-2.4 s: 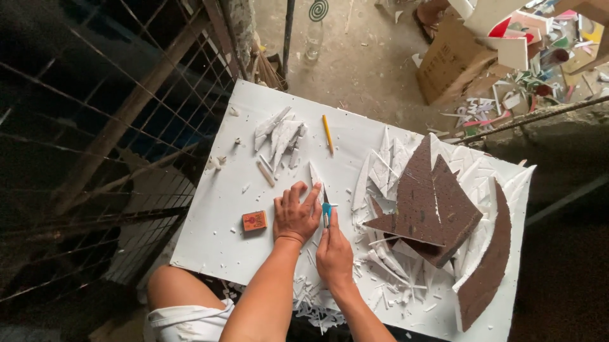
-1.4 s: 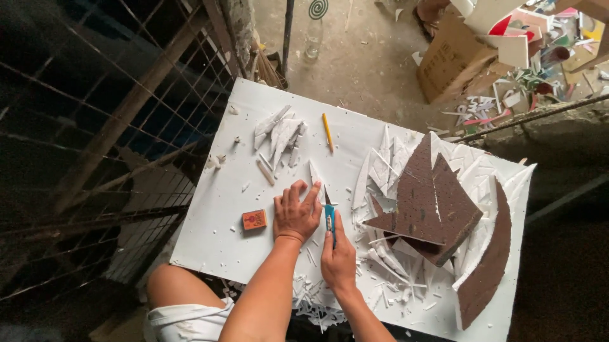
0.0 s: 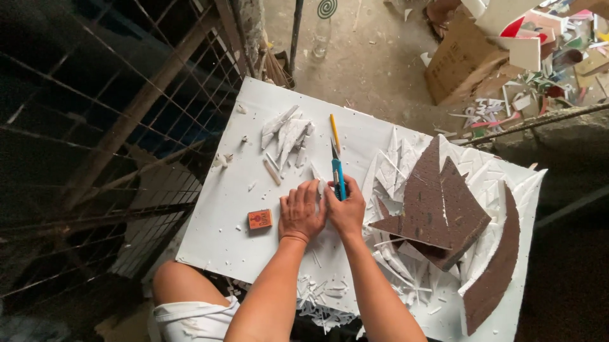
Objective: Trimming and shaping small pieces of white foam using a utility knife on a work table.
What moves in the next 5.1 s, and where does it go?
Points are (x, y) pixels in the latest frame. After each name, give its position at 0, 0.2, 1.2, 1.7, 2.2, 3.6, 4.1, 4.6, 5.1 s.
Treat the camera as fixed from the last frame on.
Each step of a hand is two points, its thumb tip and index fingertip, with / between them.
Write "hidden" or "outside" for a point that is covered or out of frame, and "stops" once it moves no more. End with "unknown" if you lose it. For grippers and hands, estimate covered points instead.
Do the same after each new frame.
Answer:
blue utility knife: (338, 175) (336, 175) (376, 204) (397, 209) (350, 201) (329, 213) (327, 211) stops
small pointed white foam piece: (319, 181) (320, 179) (349, 213) (370, 216) (331, 224) (320, 179) stops
left hand: (323, 200)/(318, 180) (324, 202)/(317, 191) (324, 214)/(323, 201) (328, 214)/(327, 223) (319, 230)/(327, 218) (312, 198)/(319, 188) stops
right hand: (326, 189)/(336, 177) (326, 191)/(337, 175) (357, 222)/(371, 205) (379, 226)/(392, 209) (342, 224)/(348, 205) (329, 233)/(334, 210) (326, 232)/(331, 209) stops

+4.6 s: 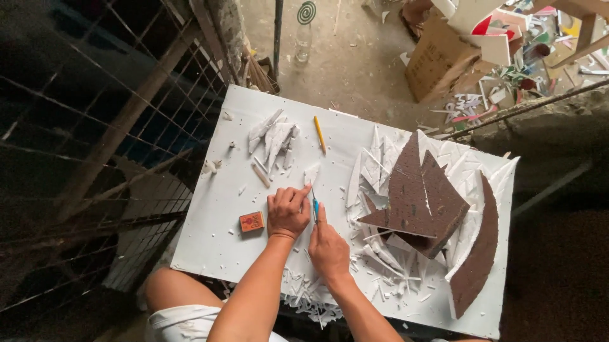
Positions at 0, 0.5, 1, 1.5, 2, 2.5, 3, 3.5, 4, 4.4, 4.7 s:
blue utility knife: (316, 205) (315, 207) (322, 206) (319, 205) (318, 204) (318, 206) (330, 217) (333, 234) (321, 196) stops
right hand: (315, 228)/(319, 204) (315, 230)/(318, 205) (323, 224)/(326, 202) (321, 224)/(323, 203) (320, 222)/(323, 202) (320, 223)/(321, 205) (329, 234)/(334, 211) (335, 258)/(339, 228) (321, 216)/(325, 192) stops

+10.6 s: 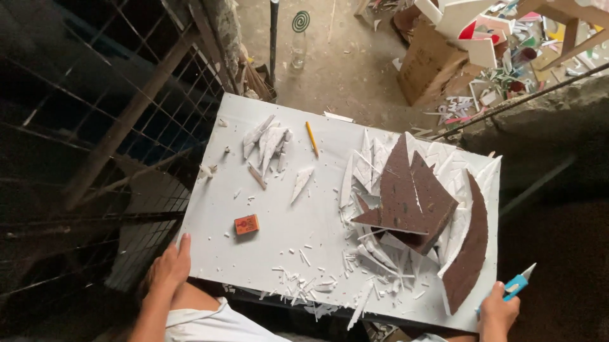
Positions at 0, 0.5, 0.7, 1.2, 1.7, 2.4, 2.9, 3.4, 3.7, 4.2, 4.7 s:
blue utility knife: (515, 285) (502, 275) (496, 270) (477, 255) (378, 228) (363, 240) (345, 242) (314, 248) (310, 245) (309, 245) (307, 240)
small pointed white foam piece: (302, 183) (302, 183) (302, 183) (305, 182) (339, 224) (322, 231) (303, 219) (304, 208) stops
left hand: (185, 233)/(176, 244) (149, 263)/(164, 272) (138, 264)/(137, 279) (297, 196)/(290, 188) (314, 212)/(315, 191) (313, 251)/(311, 241) (307, 224)/(301, 217) (306, 210)/(300, 206) stops

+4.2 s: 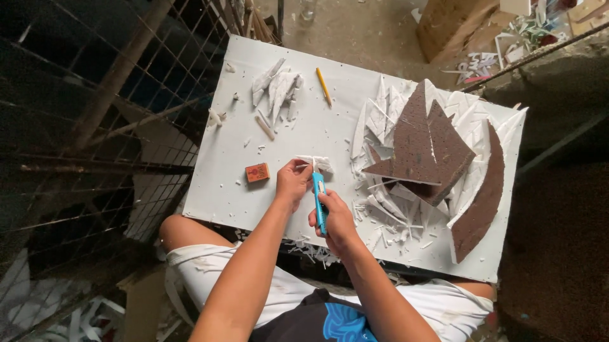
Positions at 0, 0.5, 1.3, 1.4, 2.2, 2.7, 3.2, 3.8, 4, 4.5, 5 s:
blue utility knife: (320, 197) (317, 192) (313, 189) (313, 191) (310, 188) (310, 193) (307, 187) (304, 186) (299, 184) (339, 191) (329, 198)
right hand: (322, 195)/(314, 191) (319, 191)/(312, 187) (315, 187)/(311, 185) (315, 189)/(310, 187) (311, 185)/(307, 191) (311, 190)/(307, 194) (308, 184)/(302, 188) (305, 183)/(299, 187) (301, 178)/(294, 183) (340, 200)/(336, 196) (331, 199)/(324, 197)

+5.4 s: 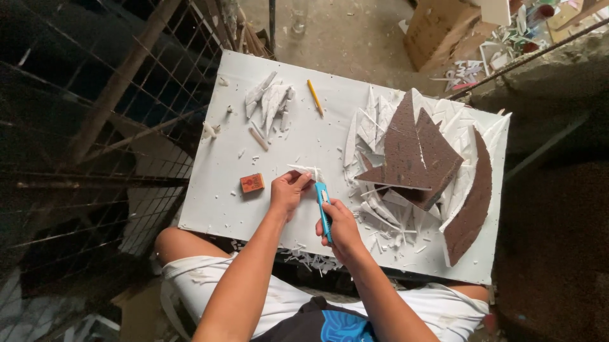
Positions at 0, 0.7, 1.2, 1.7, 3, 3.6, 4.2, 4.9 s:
blue utility knife: (324, 206) (320, 199) (318, 199) (333, 193) (319, 197) (319, 190) (340, 178) (377, 172)
small pointed white foam piece: (305, 171) (304, 170) (305, 171) (304, 171) (299, 168) (300, 168) (302, 168) (339, 171)
left hand: (312, 173)/(307, 168) (312, 173)/(307, 168) (312, 174)/(308, 169) (312, 173)/(308, 169) (311, 172)/(305, 168) (312, 172)/(306, 167) (313, 173)/(310, 173) (333, 245)/(333, 240)
right hand: (325, 205)/(318, 203) (321, 198)/(315, 196) (320, 198)/(314, 197) (333, 193)/(328, 191) (320, 213)/(320, 191) (320, 202)/(321, 185) (326, 190)/(332, 189) (350, 179)/(362, 180)

